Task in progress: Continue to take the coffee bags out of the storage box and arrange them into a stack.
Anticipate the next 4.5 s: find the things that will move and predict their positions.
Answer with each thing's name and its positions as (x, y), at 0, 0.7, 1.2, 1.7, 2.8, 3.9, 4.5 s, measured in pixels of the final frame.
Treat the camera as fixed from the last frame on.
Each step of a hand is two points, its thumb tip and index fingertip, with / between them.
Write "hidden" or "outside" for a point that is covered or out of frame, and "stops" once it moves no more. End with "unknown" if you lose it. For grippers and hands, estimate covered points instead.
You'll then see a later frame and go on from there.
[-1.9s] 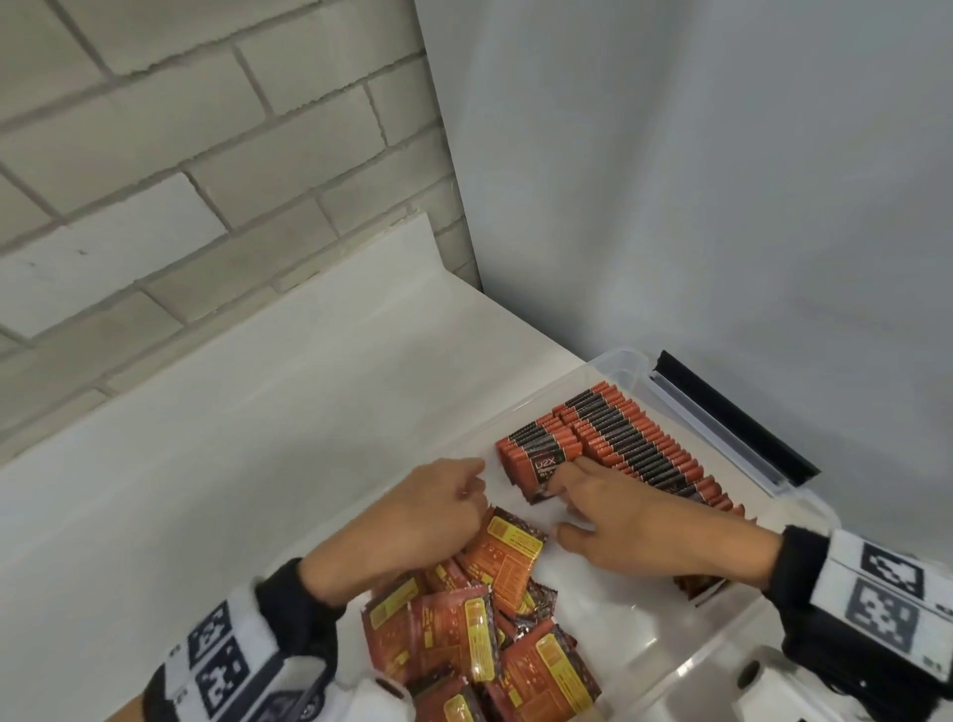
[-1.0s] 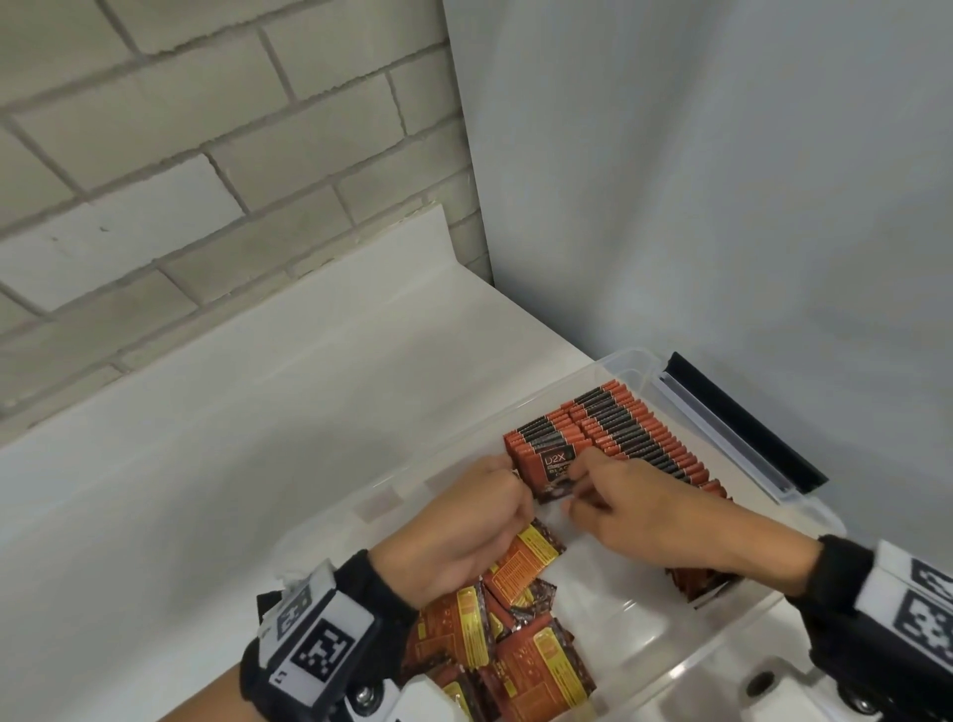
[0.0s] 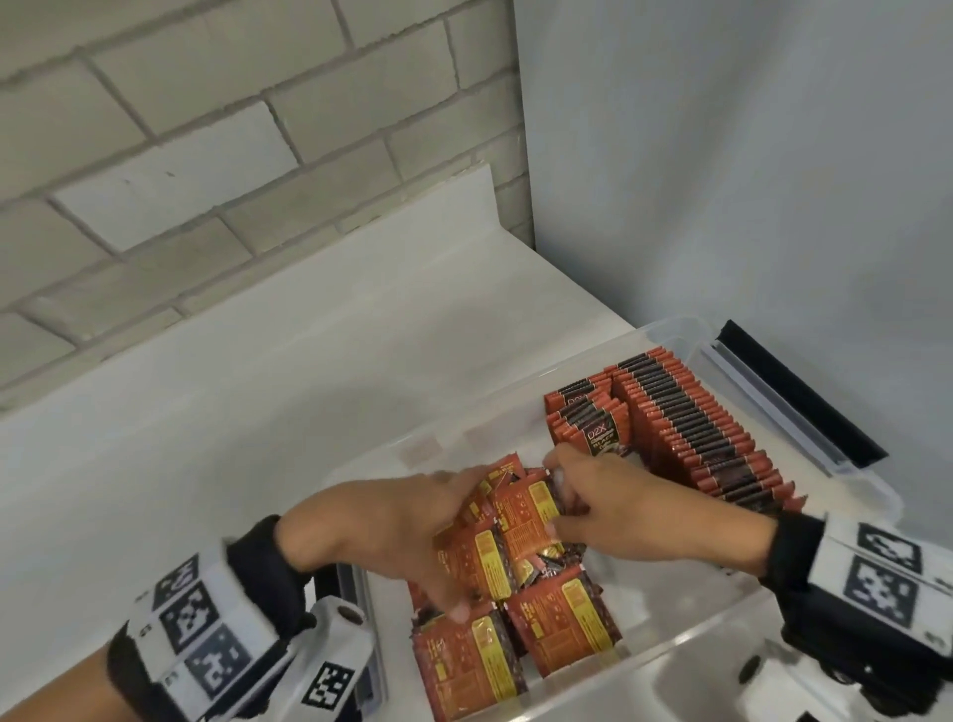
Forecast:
bunch of orange coffee bags: (503, 539) (515, 556) (515, 556) (515, 556) (507, 570) (652, 404) (646, 396)
left hand: (475, 608)/(508, 468) (553, 482)/(591, 451) (562, 479)/(599, 436) (564, 483)/(609, 450) (483, 655)/(495, 540) (673, 472)/(626, 340) (656, 426)/(665, 366)
right hand: (540, 529)/(537, 480) (589, 485)/(589, 468) (589, 470)/(594, 463) (597, 455)/(599, 446) (549, 638)/(543, 590) (684, 400)/(644, 353) (678, 403)/(694, 358)

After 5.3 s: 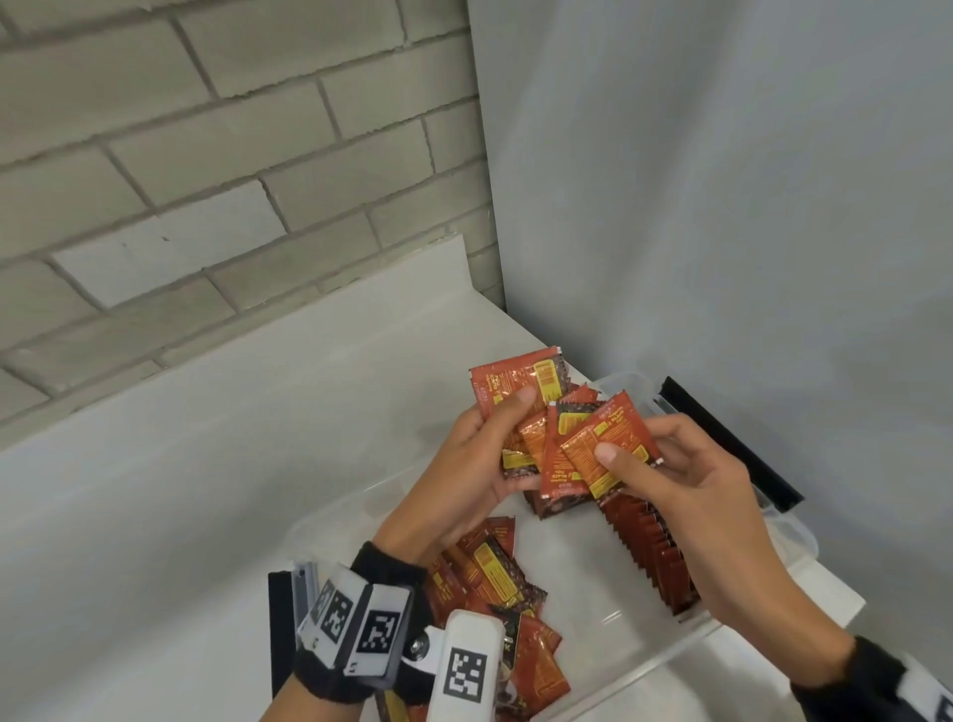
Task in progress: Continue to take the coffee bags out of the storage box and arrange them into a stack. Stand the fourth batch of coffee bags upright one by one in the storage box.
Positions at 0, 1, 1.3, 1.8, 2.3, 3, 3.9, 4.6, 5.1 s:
bunch of orange coffee bags: (558, 429) (575, 443) (569, 449) (577, 456) (587, 452) (599, 439) (605, 470) (603, 484) (575, 457)
left hand: (536, 392)/(561, 381) (581, 468)/(564, 420) (582, 482)/(570, 423) (588, 467)/(578, 422) (570, 449)/(578, 424) (625, 455)/(644, 419) (651, 507)/(658, 469) (647, 481)/(652, 491) (603, 463)/(625, 437)
right hand: (607, 455)/(611, 437) (630, 440)/(621, 414) (610, 453)/(601, 419) (612, 460)/(605, 419) (628, 445)/(626, 411) (644, 448)/(613, 410) (561, 548)/(596, 385) (565, 552)/(567, 429) (637, 436)/(623, 396)

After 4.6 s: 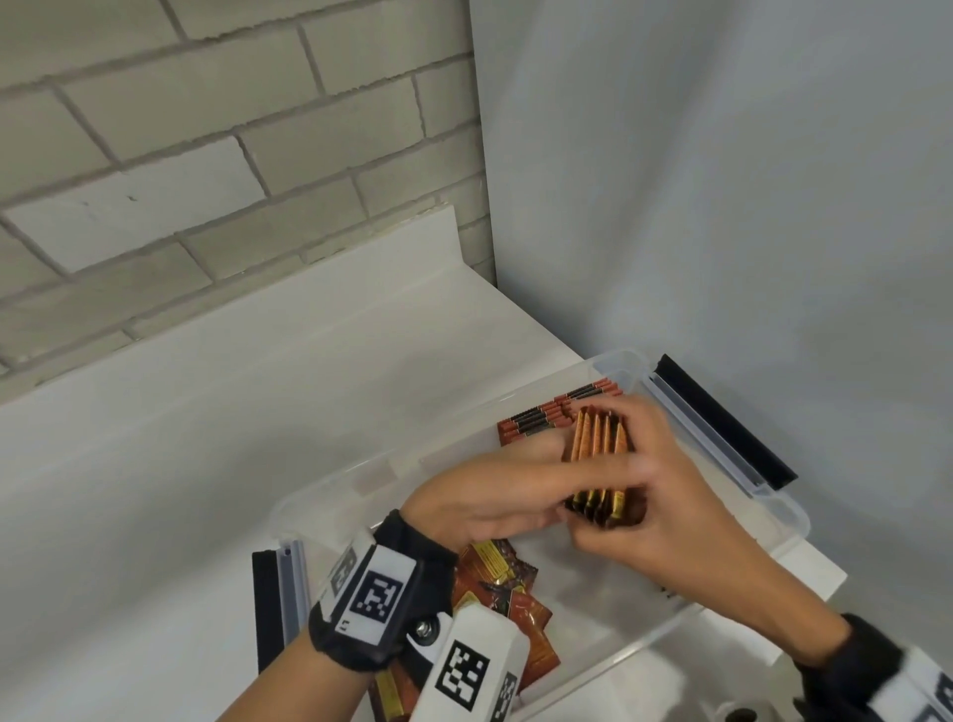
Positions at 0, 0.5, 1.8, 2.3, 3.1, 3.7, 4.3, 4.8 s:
bunch of orange coffee bags: (600, 462) (571, 434) (517, 384) (479, 358) (502, 359) (515, 369) (510, 375) (498, 372)
orange coffee bag: hidden (593, 441) (587, 390) (556, 458) (551, 467) stops
orange coffee bag: hidden hidden hidden (489, 361) (511, 360) (546, 367) (564, 359) (560, 358)
left hand: (646, 459)/(650, 469) (601, 441)/(622, 415) (564, 358)/(563, 329) (488, 317)/(500, 308) (508, 341)/(517, 305) (544, 357)/(537, 311) (526, 332)/(543, 331) (549, 369)/(540, 311)
right hand: (561, 530)/(566, 406) (638, 413)/(623, 372) (620, 418)/(612, 409) (563, 429)/(547, 430) (553, 448)/(541, 439) (582, 394)/(566, 386) (606, 381)/(599, 356) (608, 384)/(598, 359)

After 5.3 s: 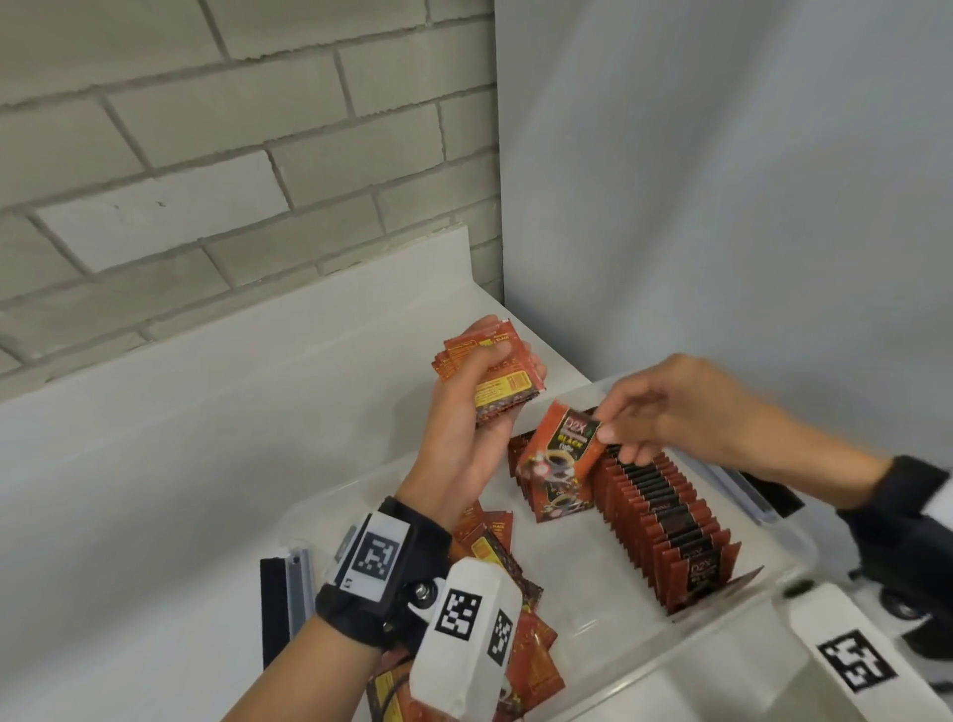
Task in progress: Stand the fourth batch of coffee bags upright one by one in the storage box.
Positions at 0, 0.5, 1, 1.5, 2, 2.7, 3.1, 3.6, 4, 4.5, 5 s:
bunch of orange coffee bags: (488, 371) (496, 371) (506, 377) (517, 383) (530, 397) (515, 391) (511, 385) (489, 376) (489, 378) (497, 380) (512, 385)
orange coffee bag: (561, 445) (565, 494) (568, 498) (571, 510) (571, 510) (571, 510) (571, 510) hidden hidden hidden hidden
orange coffee bag: (499, 375) (506, 374) (515, 375) (532, 381) (587, 363) (570, 387) (591, 371) (569, 518) (561, 495) (562, 501) (571, 501)
orange coffee bag: hidden hidden hidden hidden hidden hidden hidden (498, 382) (496, 382) (505, 384) (524, 388)
left hand: (512, 347)/(514, 332) (517, 351)/(520, 336) (524, 358)/(531, 335) (548, 370)/(541, 324) (511, 324)/(570, 349) (563, 374)/(558, 325) (545, 350)/(544, 315) (504, 337)/(510, 318) (504, 338)/(509, 321) (511, 353)/(520, 325) (535, 369)/(537, 324)
right hand: (599, 433)/(594, 430) (571, 469)/(571, 470) (575, 477)/(575, 469) (561, 435)/(559, 418) (614, 376)/(609, 366) (605, 396)/(583, 397) (597, 398)/(592, 390) (569, 504)/(570, 502) (564, 472)/(557, 466) (568, 481)/(577, 462) (579, 475)/(578, 441)

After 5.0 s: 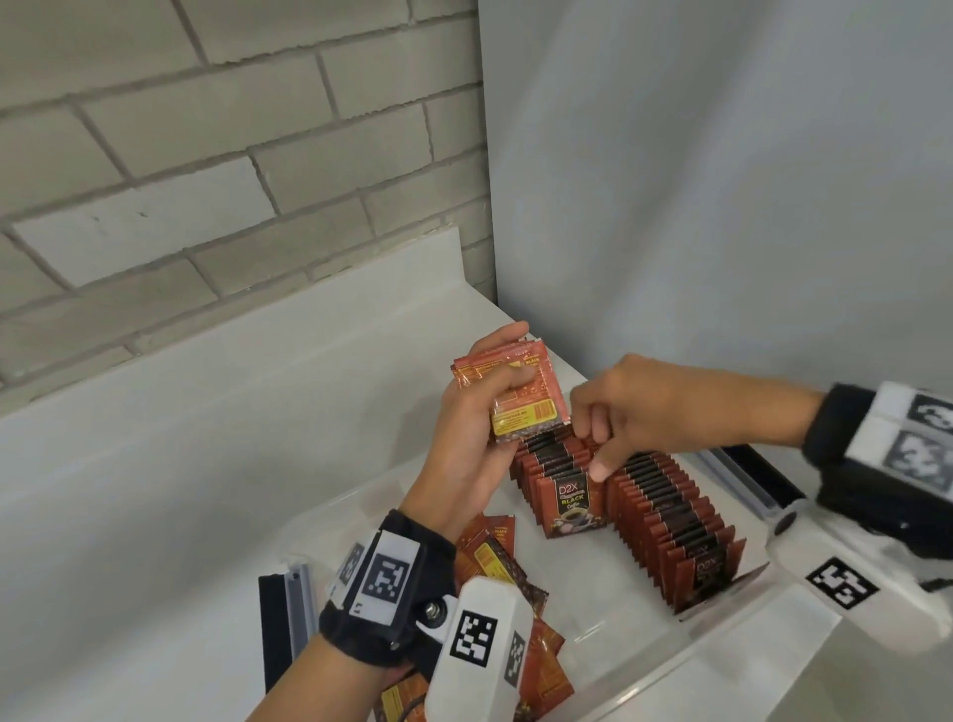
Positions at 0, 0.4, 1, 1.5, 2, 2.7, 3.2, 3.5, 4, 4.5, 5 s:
bunch of orange coffee bags: (511, 389) (518, 399) (545, 422) (515, 391) (498, 383) (499, 384) (510, 390) (523, 393) (519, 403) (550, 433) (517, 394)
orange coffee bag: (523, 392) (566, 398) (617, 448) (595, 408) (561, 457) (574, 501) (575, 510) stops
orange coffee bag: hidden hidden hidden hidden (505, 388) (504, 389) (518, 396) (541, 396) (569, 400) (605, 465) (586, 416)
orange coffee bag: hidden hidden hidden hidden hidden hidden hidden hidden (511, 405) (550, 433) (517, 394)
left hand: (533, 371)/(533, 326) (550, 357)/(564, 340) (602, 417)/(608, 378) (580, 389)/(571, 339) (516, 343)/(527, 339) (509, 354)/(527, 343) (529, 365)/(533, 355) (550, 369)/(551, 350) (530, 342)/(571, 360) (609, 426)/(615, 417) (565, 386)/(572, 347)
right hand: (581, 477)/(579, 443) (581, 417)/(575, 401) (622, 438)/(600, 421) (601, 442)/(577, 412) (575, 457)/(582, 456) (576, 477)/(558, 468) (581, 490)/(587, 474) (586, 466)/(587, 444) (599, 426)/(597, 421) (629, 444)/(606, 433) (591, 451)/(574, 436)

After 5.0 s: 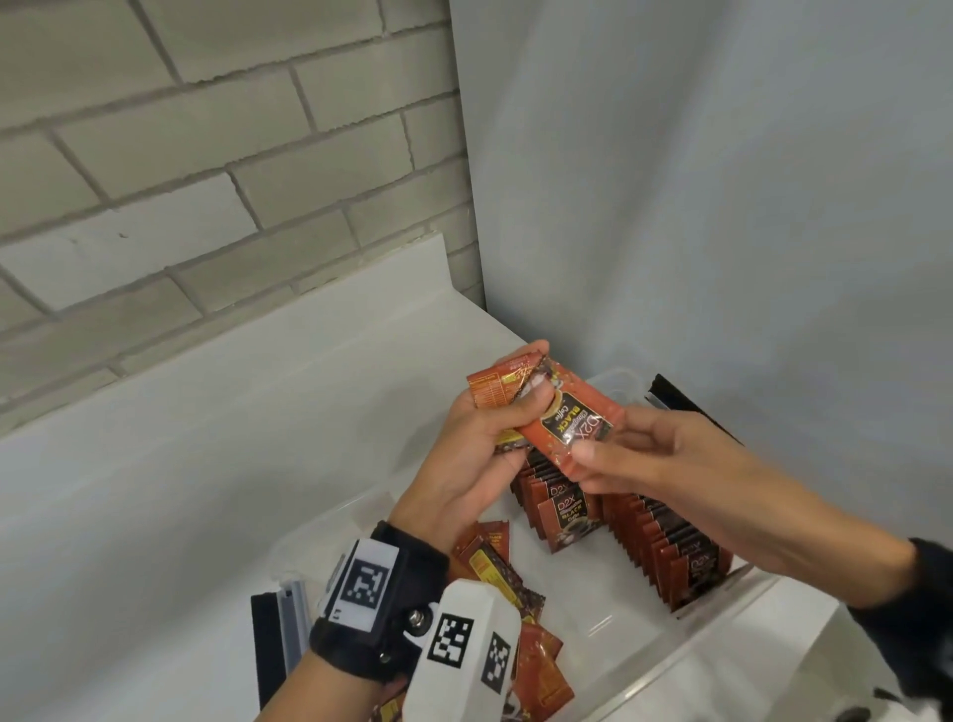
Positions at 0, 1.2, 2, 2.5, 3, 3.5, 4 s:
orange coffee bag: (570, 418) (564, 515) (570, 515) (575, 517) (575, 517) (575, 517) hidden
orange coffee bag: (503, 399) (502, 398) (503, 401) (525, 410) (596, 438) (574, 477) (564, 502)
left hand: (550, 390)/(556, 350) (530, 375)/(528, 368) (528, 384)/(526, 380) (546, 378)/(555, 379) (587, 412)/(594, 417) (547, 452)/(550, 426) (559, 470)/(571, 452)
right hand: (577, 454)/(561, 439) (566, 484)/(566, 490) (572, 494)/(568, 472) (552, 418)/(548, 410) (639, 430)/(609, 404) (602, 480)/(603, 477) (587, 526)/(584, 522)

